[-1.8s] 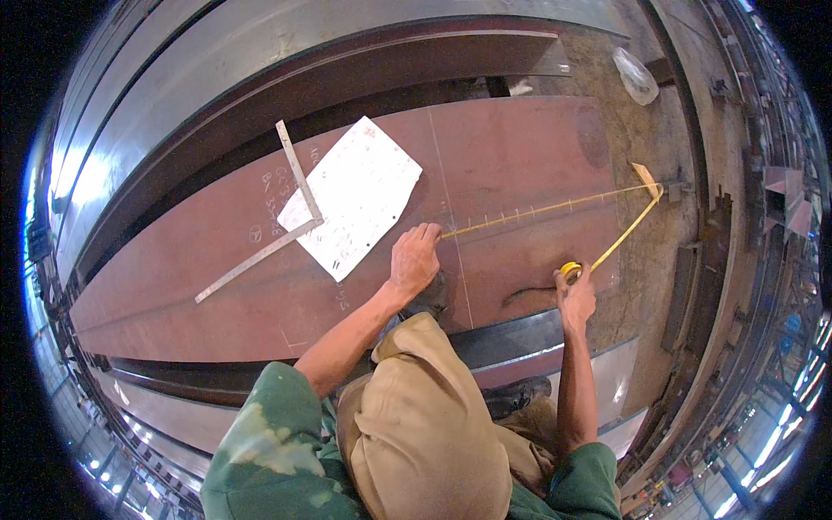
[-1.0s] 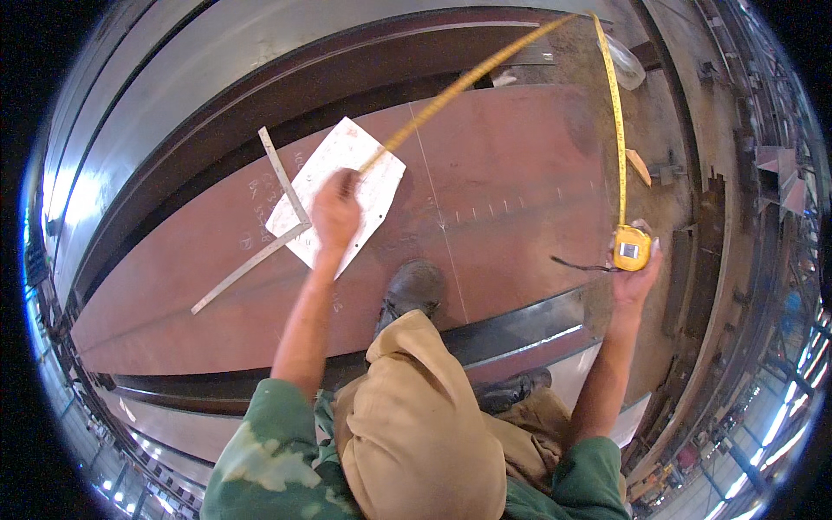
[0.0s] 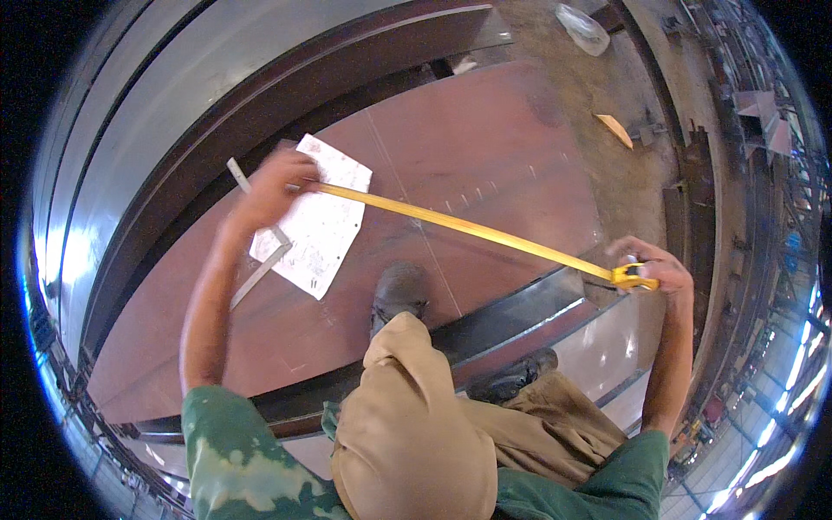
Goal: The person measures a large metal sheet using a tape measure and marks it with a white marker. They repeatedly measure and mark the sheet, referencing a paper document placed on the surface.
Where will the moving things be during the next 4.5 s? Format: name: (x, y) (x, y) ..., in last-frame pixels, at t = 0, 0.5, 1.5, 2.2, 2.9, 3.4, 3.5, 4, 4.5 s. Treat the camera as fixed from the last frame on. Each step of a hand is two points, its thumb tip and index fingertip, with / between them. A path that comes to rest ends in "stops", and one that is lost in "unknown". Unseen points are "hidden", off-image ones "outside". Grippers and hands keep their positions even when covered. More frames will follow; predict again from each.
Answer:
yellow tape measure: (632, 276) (538, 279) (554, 264) (547, 269) (512, 302) (528, 313) (531, 322) (414, 347) (392, 324)
white chalk marker: hidden hidden hidden hidden hidden hidden hidden (413, 380) (398, 371)
left hand: (310, 188)/(315, 179) (423, 266)/(428, 258) (334, 168)/(341, 165) (403, 236)/(405, 229) (384, 301)/(382, 294) (354, 102)/(361, 104) (349, 70)/(357, 72) (367, 93)/(381, 96) (367, 109)/(388, 112)
right hand: (641, 274)/(613, 258) (540, 298)/(537, 269) (544, 271)/(547, 258) (538, 277)/(540, 262) (507, 314)/(501, 297) (511, 342)/(523, 326) (514, 349)/(531, 337) (441, 354)/(423, 356) (425, 339)/(409, 354)

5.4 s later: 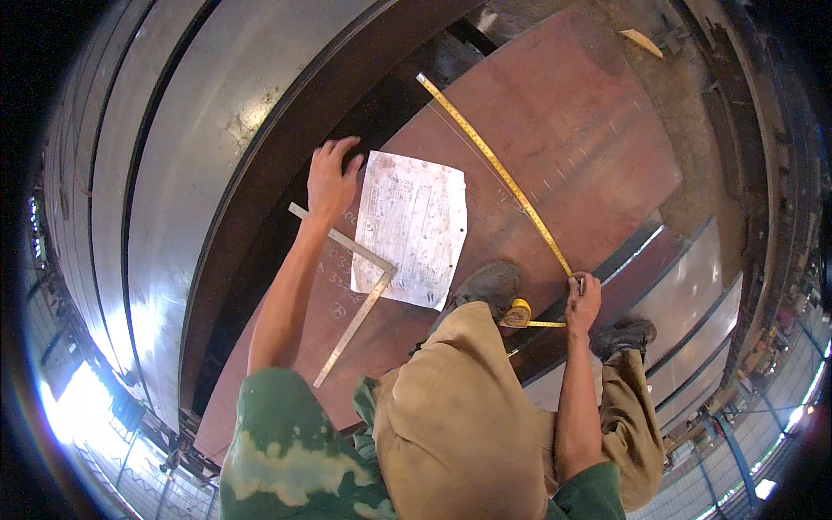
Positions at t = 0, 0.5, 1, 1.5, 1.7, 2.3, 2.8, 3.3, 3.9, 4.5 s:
yellow tape measure: (517, 313) (517, 313) (517, 313) (521, 313) (520, 312) (516, 314) (517, 314) (513, 317) (514, 320) (503, 301)
L-shaped steel square: (391, 270) (391, 270) (392, 270) (314, 291) (234, 295) (199, 171) (214, 152) stops
white paper document: (410, 229) (410, 229) (410, 229) (410, 229) (410, 229) (410, 229) (403, 216) (279, 34) (301, 43) (259, 36)
left hand: (357, 157)/(354, 140) (304, 208)/(273, 200) (296, 207)/(295, 201) (227, 218)/(226, 215) (235, 184)/(238, 172) (259, 105)/(262, 90) (369, 163)/(360, 156) outside (328, 20)/(316, 11) (354, 174)/(364, 153)
right hand: (574, 279)/(577, 276) (575, 278)/(578, 276) (587, 293)/(589, 284) (588, 289)/(591, 285) (589, 288)/(592, 285) (588, 289)/(589, 284) (587, 287)/(590, 281) (588, 293)/(590, 282) (587, 297)/(584, 285) (591, 276)/(590, 263)

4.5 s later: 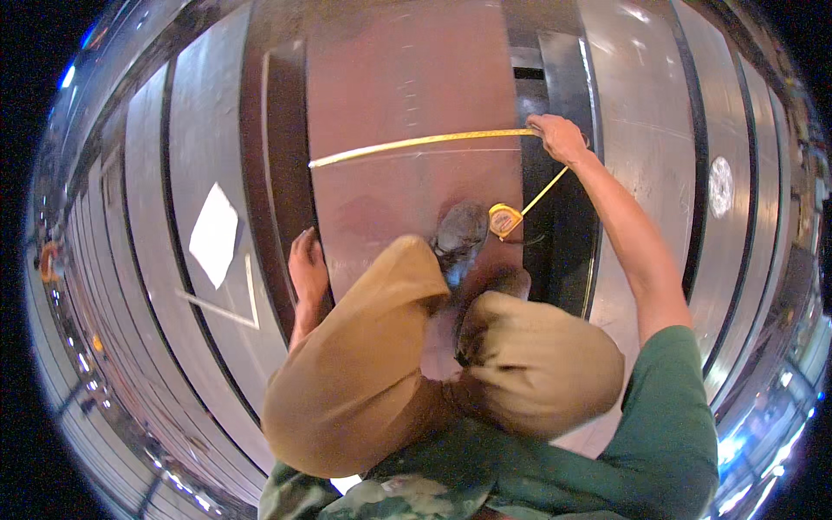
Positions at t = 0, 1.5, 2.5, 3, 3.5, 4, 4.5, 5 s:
left hand: (316, 243)/(311, 229) (329, 167)/(326, 161) stops
right hand: (541, 136)/(531, 128) (550, 152)/(551, 147) (551, 151)/(553, 142) (500, 233)/(525, 208) (507, 220)/(530, 203) (545, 155)/(546, 147) stops

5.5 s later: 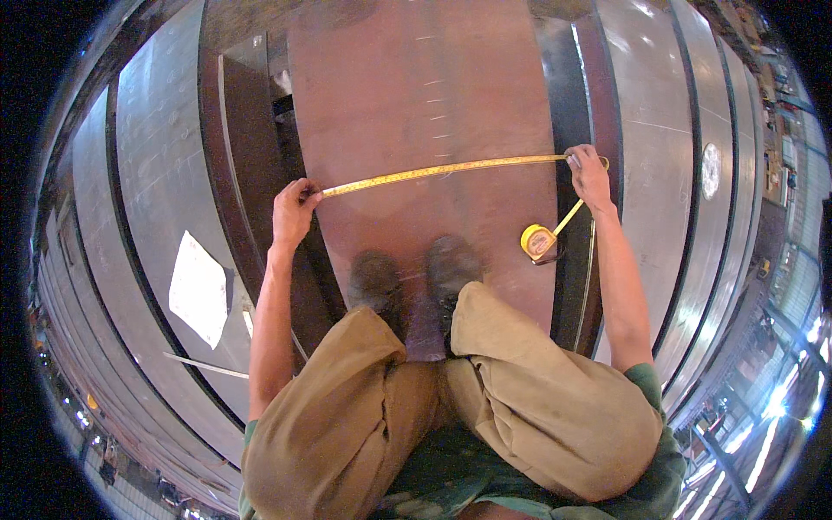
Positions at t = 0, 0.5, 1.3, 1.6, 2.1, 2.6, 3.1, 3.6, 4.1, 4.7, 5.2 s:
white chalk marker: (572, 160) (571, 160) (573, 163) (555, 164) (568, 159) (578, 159) (515, 168) (471, 192) (465, 192) stops
right hand: (572, 159)/(570, 153) (570, 161)/(569, 151) (567, 157)/(571, 144) (551, 161)/(555, 150) (563, 159)/(563, 147) (574, 161)/(569, 146) (512, 174)/(514, 165) (472, 198)/(470, 191) (466, 197)/(466, 192) (462, 201)/(463, 196) (463, 194)/(465, 192)

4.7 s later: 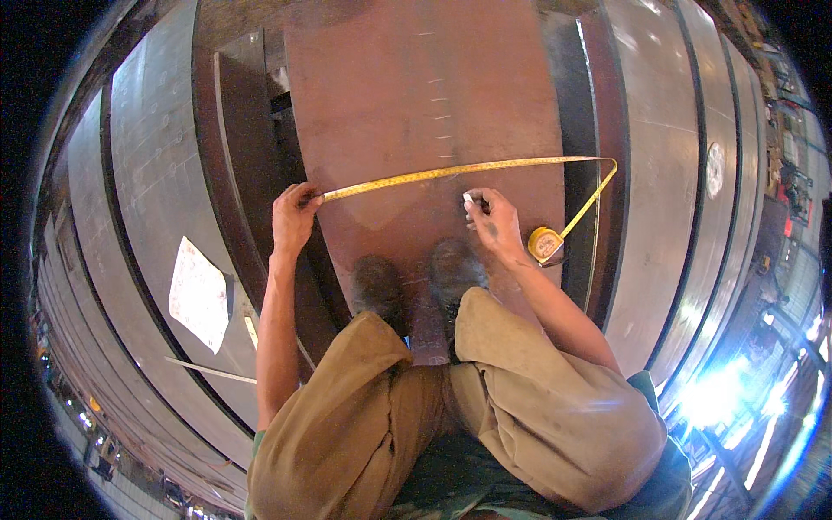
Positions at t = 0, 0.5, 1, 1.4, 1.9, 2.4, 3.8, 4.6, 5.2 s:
white chalk marker: (468, 198) (469, 193) (467, 194) (463, 202) (458, 203) (458, 203) (493, 197) (529, 175) (556, 159)
right hand: (468, 203)/(469, 198) (470, 196)/(472, 193) (468, 198)/(470, 196) (458, 183)/(465, 177) (453, 184)/(458, 185) (452, 183)/(458, 185) (496, 200)/(502, 195) (466, 208)/(450, 179) (558, 159)/(560, 155)

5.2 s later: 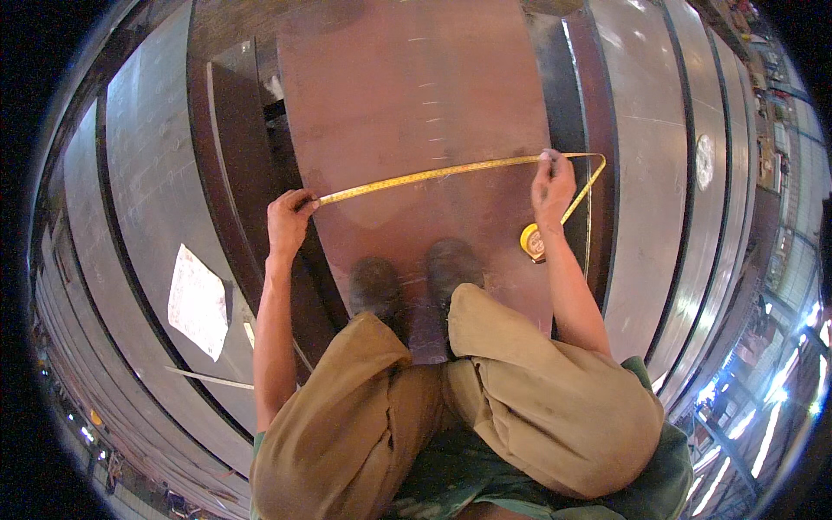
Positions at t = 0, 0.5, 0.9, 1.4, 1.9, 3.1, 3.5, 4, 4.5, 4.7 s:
right hand: (546, 157)/(548, 153) (564, 157)/(564, 148) stops

